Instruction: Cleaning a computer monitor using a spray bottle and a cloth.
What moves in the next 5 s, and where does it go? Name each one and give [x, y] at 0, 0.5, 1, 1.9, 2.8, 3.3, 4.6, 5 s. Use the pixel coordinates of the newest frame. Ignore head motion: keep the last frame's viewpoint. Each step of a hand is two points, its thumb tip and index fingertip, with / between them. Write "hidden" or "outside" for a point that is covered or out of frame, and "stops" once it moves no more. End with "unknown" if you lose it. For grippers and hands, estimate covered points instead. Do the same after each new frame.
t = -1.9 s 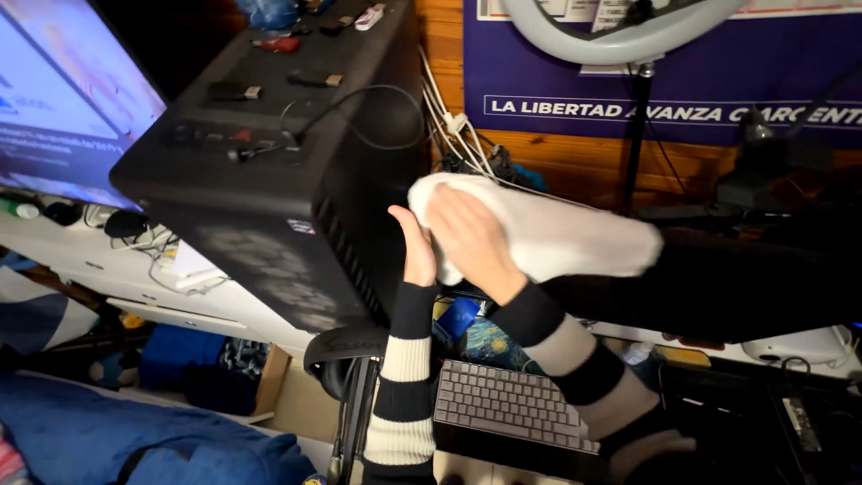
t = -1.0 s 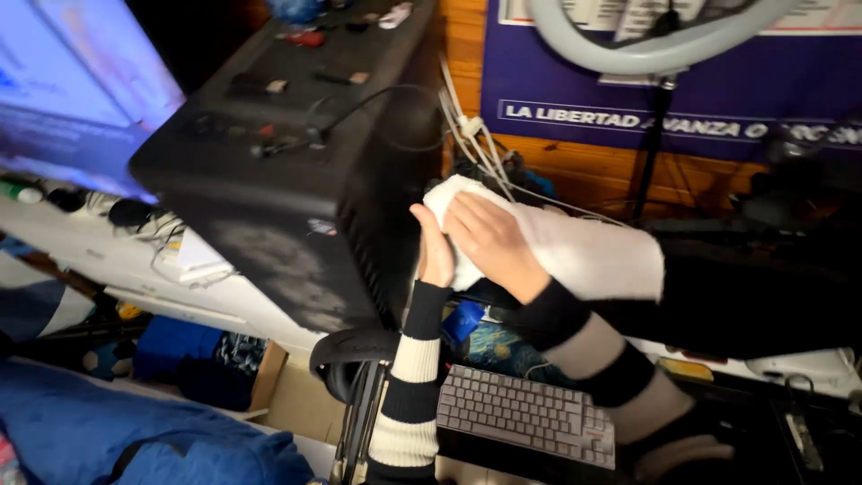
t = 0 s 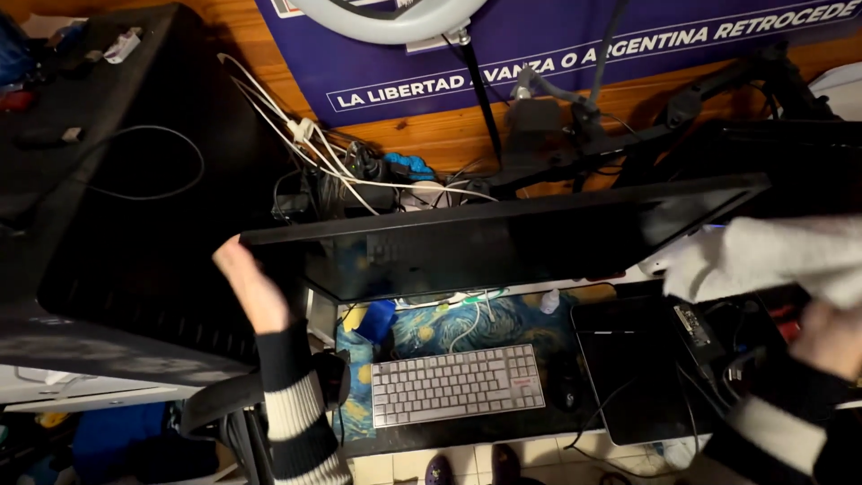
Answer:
white cleaning cloth: [768, 259] [597, 462] [572, 368] [504, 402] [583, 360] [575, 381] [521, 357] [532, 353]
left hand: [230, 249]/[234, 237] [604, 461]/[606, 376] [532, 381]/[526, 380] [462, 355]/[479, 349] [461, 376]/[462, 374] [523, 388]/[531, 382] [455, 347]/[449, 339] [440, 343]/[439, 352]
right hand: outside/[838, 237] [591, 428]/[572, 410] [632, 326]/[613, 319] [535, 408]/[518, 403] [586, 358]/[584, 325] [610, 371]/[591, 343] [603, 344]/[602, 330] [603, 304]/[582, 304]

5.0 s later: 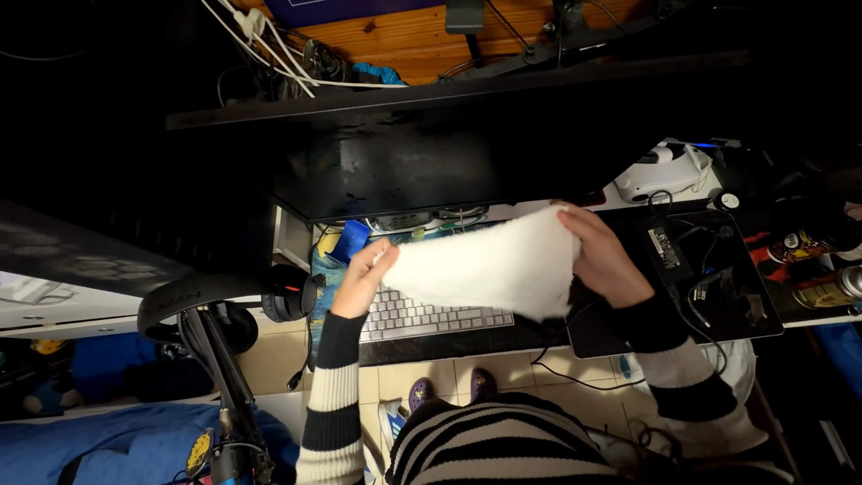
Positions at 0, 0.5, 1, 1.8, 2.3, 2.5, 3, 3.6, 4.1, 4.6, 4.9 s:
white cleaning cloth: [488, 265] [430, 280] [521, 314] [466, 295] [463, 305] [461, 294] [511, 328] [635, 279] [663, 180] [636, 156] [446, 178]
left hand: [397, 255]/[397, 265] [377, 227]/[398, 228] [475, 302]/[483, 282] [438, 274]/[449, 264] [422, 279]/[419, 286] [421, 285]/[398, 274] [503, 337]/[506, 297] [534, 252]/[543, 229] [286, 102]/[274, 117] [296, 112]/[288, 132] [297, 111]/[289, 134]
right hand: [561, 218]/[541, 218] [494, 264]/[470, 265] [471, 251]/[468, 264] [493, 280]/[467, 287] [491, 277]/[478, 278] [503, 286]/[502, 260] [513, 310]/[509, 295] [662, 289]/[648, 263] [627, 173]/[679, 167] [592, 160]/[655, 147] [422, 191]/[424, 168]

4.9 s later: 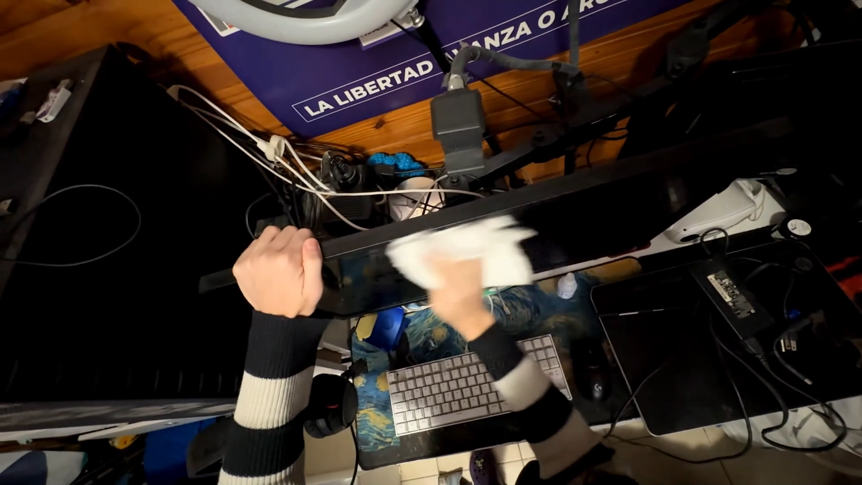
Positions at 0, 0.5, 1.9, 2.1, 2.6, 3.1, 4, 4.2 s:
white cleaning cloth: [465, 252] [681, 207] [377, 295] [400, 297] [330, 268] [388, 302] [618, 243] [601, 240]
left hand: [313, 237]/[309, 256] [310, 232]/[303, 253] [245, 264]/[273, 256] [243, 264]/[270, 258] [241, 260]/[273, 249] [238, 265]/[271, 262] [203, 269]/[243, 260] [197, 264]/[240, 259]
right hand: [443, 268]/[441, 247] [645, 217]/[710, 203] [371, 309]/[336, 310] [394, 303]/[365, 311] [321, 279]/[272, 271] [380, 309]/[338, 313] [594, 270]/[563, 261] [575, 262]/[555, 235]

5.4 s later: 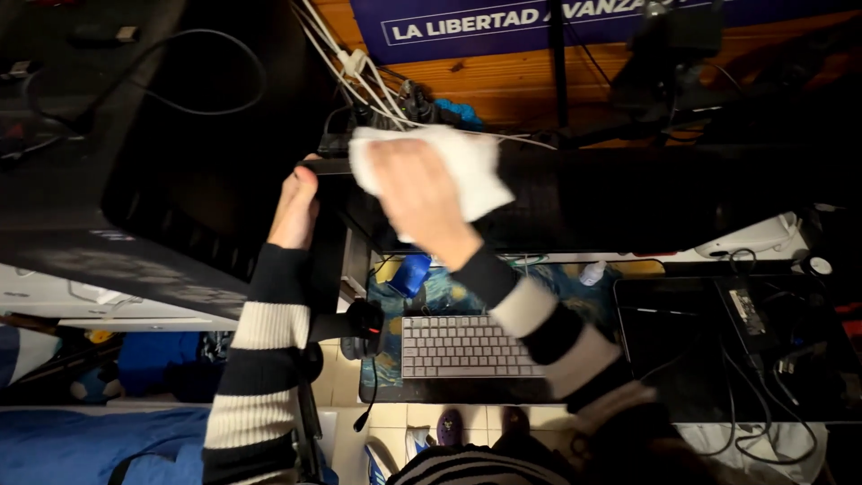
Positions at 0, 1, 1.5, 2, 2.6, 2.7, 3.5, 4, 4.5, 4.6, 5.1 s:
white cleaning cloth: [438, 172] [409, 178] [559, 176] outside [825, 187] [752, 223] outside [563, 180] [851, 172] [790, 201] [726, 265]
left hand: [301, 166]/[334, 164] [301, 170]/[328, 159] [289, 168]/[313, 160] [277, 165]/[305, 168] [270, 166]/[300, 165] [271, 166]/[301, 168] [270, 173]/[301, 177] [265, 168]/[292, 165] [255, 171]/[285, 170] [258, 168]/[284, 163] [404, 128]/[386, 120]
right hand: [392, 174]/[382, 138] [354, 180]/[346, 151] [508, 158]/[511, 145] outside outside [809, 231]/[805, 226] outside [523, 179]/[525, 154] outside [860, 207]/[834, 196] [766, 288]/[749, 245]

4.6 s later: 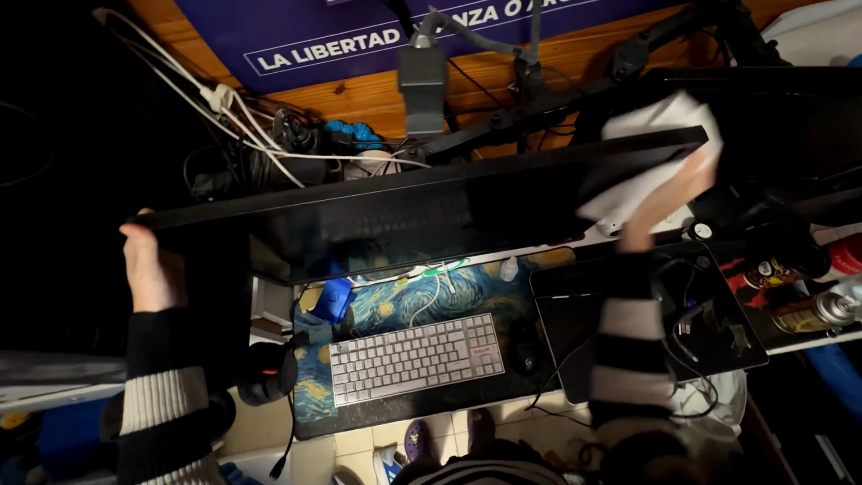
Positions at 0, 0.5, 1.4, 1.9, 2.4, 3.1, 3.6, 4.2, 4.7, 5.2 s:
white cleaning cloth: [653, 162] [614, 228] [612, 156] [560, 157] [493, 166] [317, 167] [272, 223] [279, 219] [288, 222] [397, 236]
left hand: [125, 227]/[162, 214] [259, 159]/[239, 155] [296, 164]/[277, 143] [278, 156]/[257, 142] [276, 157]/[262, 140] [66, 123]/[143, 126] [86, 148]/[150, 142] [68, 124]/[128, 109] [82, 130]/[145, 127] [69, 149]/[125, 147]
right hand: [703, 157]/[686, 151] [649, 243]/[630, 207] [558, 158]/[612, 122] [511, 162]/[537, 125] [445, 177]/[454, 144] [312, 183]/[251, 161] [259, 247]/[194, 240] [273, 234]/[226, 210] [271, 243]/[215, 227] [385, 248]/[359, 240]

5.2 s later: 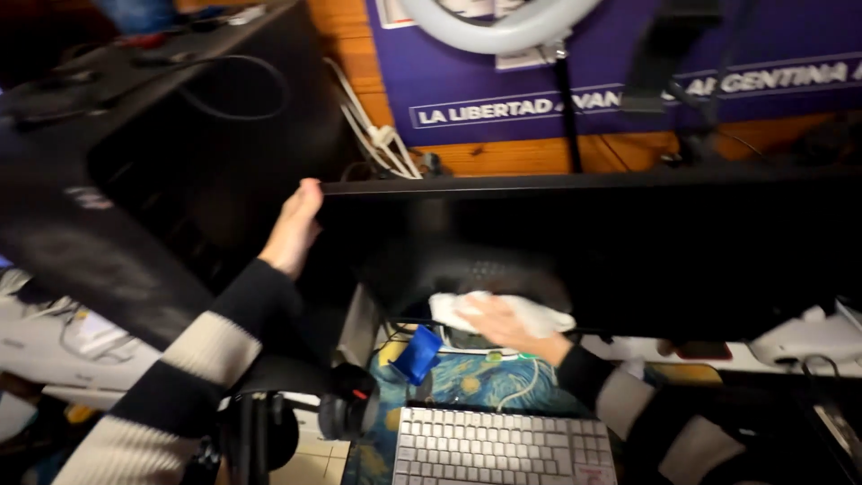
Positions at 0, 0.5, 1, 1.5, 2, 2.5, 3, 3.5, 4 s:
white cleaning cloth: [501, 314] [702, 329] outside [546, 238] [414, 317] [627, 361] [825, 269] [498, 222] [368, 233]
left hand: [315, 182]/[338, 190] [286, 165]/[311, 182] [300, 168]/[324, 187] [298, 165]/[323, 182] [297, 172]/[324, 186] [300, 172]/[325, 188] [302, 175]/[326, 189] [297, 164]/[331, 180] [297, 166]/[332, 183]
right hand: [486, 323]/[466, 308] [667, 316]/[714, 300] [836, 243]/outside [535, 250]/[532, 218] [409, 317]/[387, 305] [642, 361]/[649, 345] [807, 278]/[843, 258] [483, 247]/[478, 206] [343, 249]/[319, 225]

